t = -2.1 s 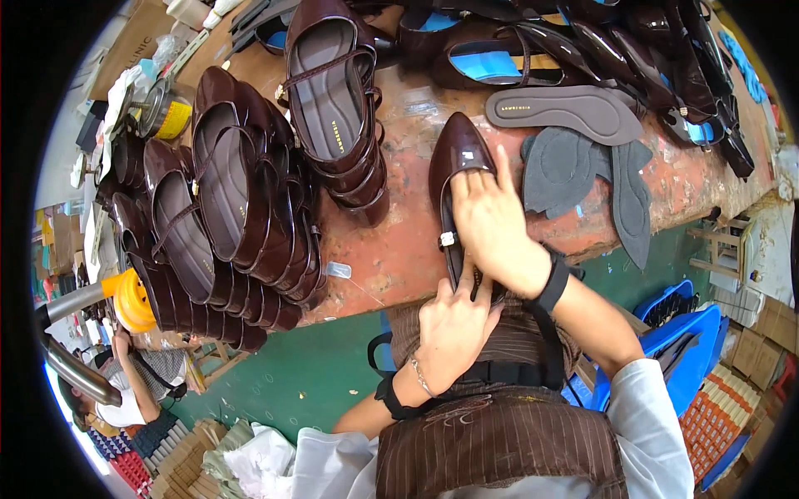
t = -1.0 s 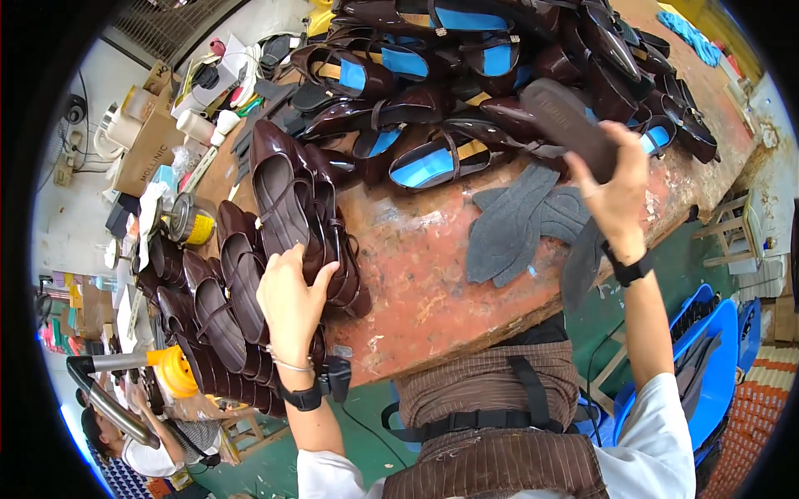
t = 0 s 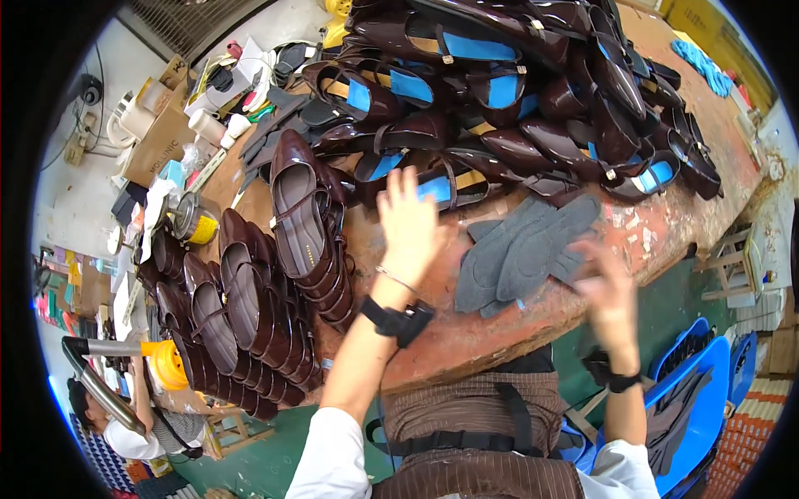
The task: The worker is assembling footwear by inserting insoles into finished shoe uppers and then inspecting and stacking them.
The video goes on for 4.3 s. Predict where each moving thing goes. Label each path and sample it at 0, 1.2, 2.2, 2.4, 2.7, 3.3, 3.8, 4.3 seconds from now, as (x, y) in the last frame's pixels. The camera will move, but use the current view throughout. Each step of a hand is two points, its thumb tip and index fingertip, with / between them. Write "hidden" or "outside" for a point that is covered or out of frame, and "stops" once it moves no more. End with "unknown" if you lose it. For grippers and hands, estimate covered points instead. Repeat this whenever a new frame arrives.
burgundy patent strap shoe: (459, 183) (407, 347) (424, 323) (424, 317) (429, 311) (428, 308) (425, 303) (389, 253)
brown insole with grey underside: hidden (413, 348) (419, 324) (426, 332) (427, 330) (425, 326) (428, 319) (389, 269)
left hand: (458, 217)/(446, 193) (406, 397)/(311, 362) (423, 392)/(413, 359) (453, 395)/(443, 362) (453, 398)/(444, 375) (459, 394)/(447, 371) (454, 390)/(443, 361) (405, 330)/(395, 307)
right hand: (596, 281)/(608, 258) (401, 370)/(387, 359) (425, 276)/(429, 237) (435, 327)/(428, 307) (430, 330)/(426, 312) (430, 331)/(424, 302) (421, 305)/(426, 298) (561, 236)/(616, 217)

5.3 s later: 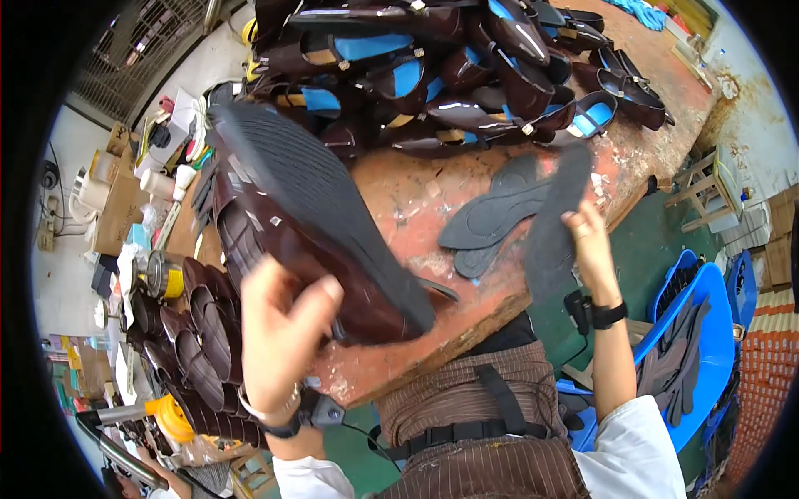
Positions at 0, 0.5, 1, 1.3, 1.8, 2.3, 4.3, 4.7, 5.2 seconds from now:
burgundy patent strap shoe: (325, 231) (284, 230) (369, 338) (430, 316) (402, 352) (400, 354) (405, 304) (401, 299) (369, 300)
brown insole with grey underside: hidden hidden hidden (570, 158) (467, 304) (411, 353) (410, 323) (406, 318) (368, 319)
brown insole with grey underside: hidden hidden hidden (518, 149) (450, 211) (450, 211) (450, 211) (450, 211) (455, 200)
brown insole with grey underside: hidden (374, 275) (431, 187) (460, 175) stops
left hand: (345, 281)/(339, 268) (303, 290)/(289, 281) (360, 411)/(363, 388) (440, 350)/(450, 317) (374, 394)/(362, 382) (404, 399)/(305, 382) (443, 380)/(431, 368) (442, 381)/(432, 365) (379, 402)/(355, 396)
right hand: (562, 220)/(563, 212) (501, 284)/(500, 252) (478, 215)/(473, 199) (547, 157)/(553, 130) (479, 332)/(453, 276) (391, 384)/(380, 372) (407, 312)/(403, 283) (398, 305)/(394, 283) (468, 201)/(474, 185)

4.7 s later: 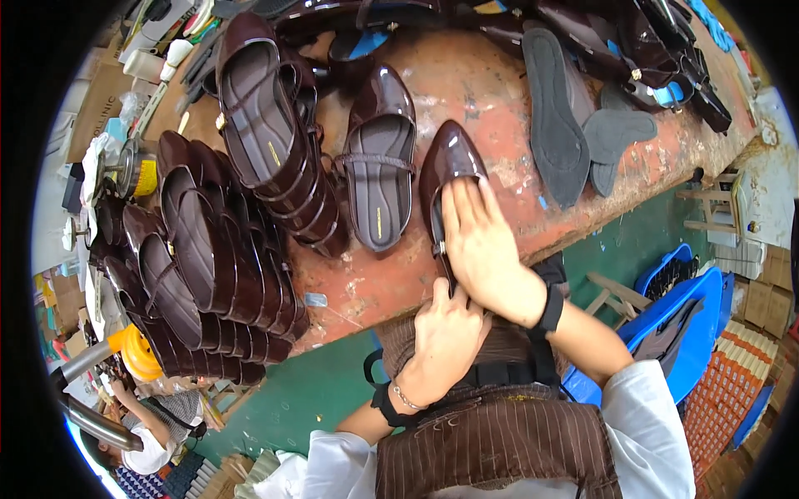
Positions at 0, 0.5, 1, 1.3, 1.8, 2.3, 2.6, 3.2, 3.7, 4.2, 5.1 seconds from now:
burgundy patent strap shoe: (454, 206) (450, 199) (377, 136) stops
burgundy patent strap shoe: hidden hidden hidden hidden (497, 171) (440, 260) (442, 266) (460, 266) (459, 245) (470, 207) (464, 202)
brown insole with grey underside: (457, 231) (443, 224) (378, 158) stops
brown insole with grey underside: (554, 119) (560, 112) (612, 128) (642, 184) (681, 218) (510, 253) (474, 260) (460, 259) (458, 249) (481, 257) (470, 231)
left hand: (485, 315)/(477, 293) (443, 343)/(413, 334) (411, 237)/(378, 219) outside (502, 303)/(492, 293) (437, 316)/(361, 278) (445, 324)/(340, 288) (440, 338)/(368, 274) (417, 302)/(396, 286) (487, 312)/(477, 284) (487, 308)/(475, 285)
right hand: (452, 213)/(451, 185) (575, 119)/(584, 105) (620, 120)/(604, 103) (648, 194)/(615, 141) (698, 220)/(667, 176) (473, 286)/(457, 270) (446, 293)/(431, 279) (435, 305)/(403, 293) (468, 273)/(447, 260) (492, 283)/(483, 255) (465, 215)/(471, 171)

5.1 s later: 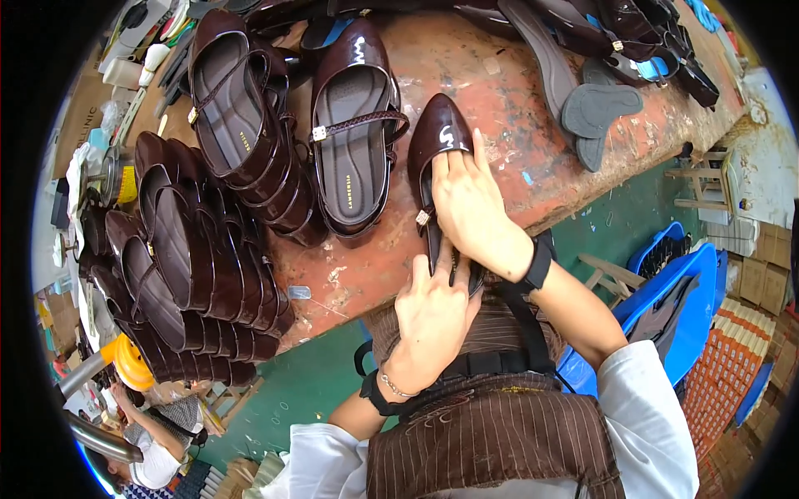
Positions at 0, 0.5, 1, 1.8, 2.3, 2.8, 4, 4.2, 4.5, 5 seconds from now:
burgundy patent strap shoe: (444, 187) (437, 181) (388, 26) (336, 90) (342, 111) stops
burgundy patent strap shoe: hidden hidden hidden hidden outside (599, 155) (425, 226) (433, 239) (457, 226) (482, 187)
brown insole with grey underside: (449, 212) (440, 204) (382, 70) (333, 111) (341, 131) stops
brown insole with grey underside: (599, 107) (599, 107) (601, 116) (616, 119) (620, 200) (658, 200) (454, 241) (452, 240) (458, 215) (477, 232)
left hand: (474, 293)/(460, 270) (469, 297)/(461, 270) (430, 235)/(396, 223) (399, 179)/(356, 146) outside/(357, 10) (473, 260)/(486, 223) (415, 313)/(378, 266) (381, 294)/(371, 273) (446, 304)/(418, 262) (472, 308)/(470, 273)
right hand: (446, 199)/(450, 154) (430, 193)/(434, 183) (611, 117)/(629, 122) (627, 120)/(613, 112) (635, 193)/(616, 155) (684, 196)/(646, 163) (410, 295)/(374, 291) (417, 286)/(403, 276) (472, 211)/(457, 199) (477, 245)/(470, 222)

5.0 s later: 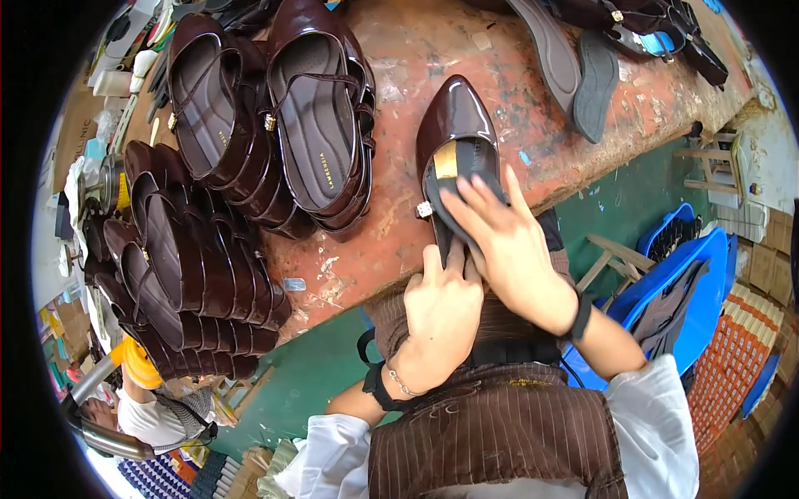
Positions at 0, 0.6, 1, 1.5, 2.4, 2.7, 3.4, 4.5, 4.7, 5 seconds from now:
burgundy patent strap shoe: (457, 168) (450, 172) (447, 168) (440, 47) (318, 70) stops
burgundy patent strap shoe: hidden hidden hidden hidden hidden outside (420, 222) (441, 224) (433, 217) (430, 192)
brown insole with grey underside: (467, 215) (454, 197) (453, 193) (429, 85) hidden hidden (318, 89) stops
brown insole with grey underside: (594, 85) (594, 85) (594, 85) (594, 90) (653, 142) (618, 196) (545, 196) (458, 208) (455, 201) (437, 181)
left hand: (467, 294)/(464, 258) (474, 288)/(465, 257) (476, 288)/(468, 253) (432, 268)/(406, 238) (408, 13)/outside outside (374, 292)/(364, 279) (413, 278)/(378, 246) (401, 257)/(377, 239) (430, 256)/(389, 235)
right hand: (467, 229)/(457, 206) (449, 193)/(445, 155) (440, 162)/(445, 158) (611, 123)/(588, 82) (678, 116)/(650, 103) (645, 165)/(608, 139) (530, 221)/(508, 197) (417, 272)/(385, 273) (426, 244)/(392, 234) (459, 173)/(436, 163)

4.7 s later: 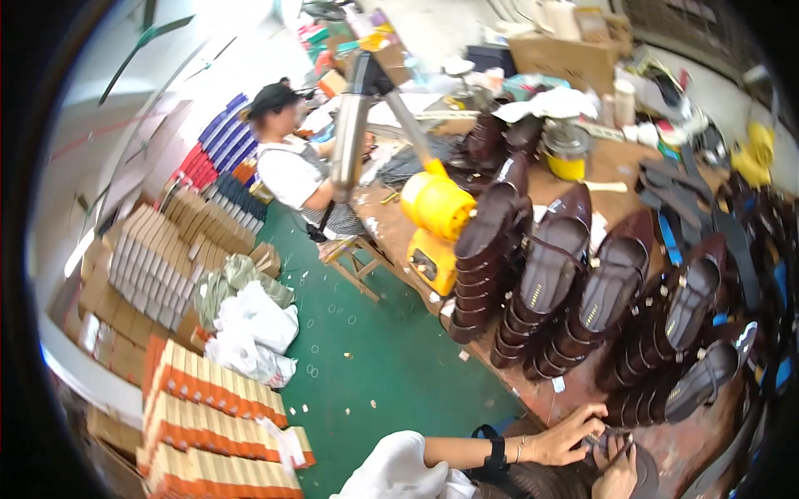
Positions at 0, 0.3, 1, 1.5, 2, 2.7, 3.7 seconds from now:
burgundy patent strap shoe: (621, 459) (634, 451) (655, 445) (663, 428) (669, 417) (675, 403) (652, 447)
brown insole with grey underside: (634, 468) (642, 452) (646, 461) hidden hidden hidden (637, 459)
left hand: (586, 448)/(599, 430) (596, 467)/(610, 440) (596, 498)/(593, 491) (608, 496)/(605, 487) (626, 476)/(630, 461) (630, 473)/(634, 456) outside/(613, 489)
right hand: (600, 461)/(606, 439) (644, 460)/(648, 444) (627, 477)/(641, 450) (652, 449)/(658, 431) (655, 437)/(656, 440) (670, 383)/(678, 373) (645, 436)/(656, 433)

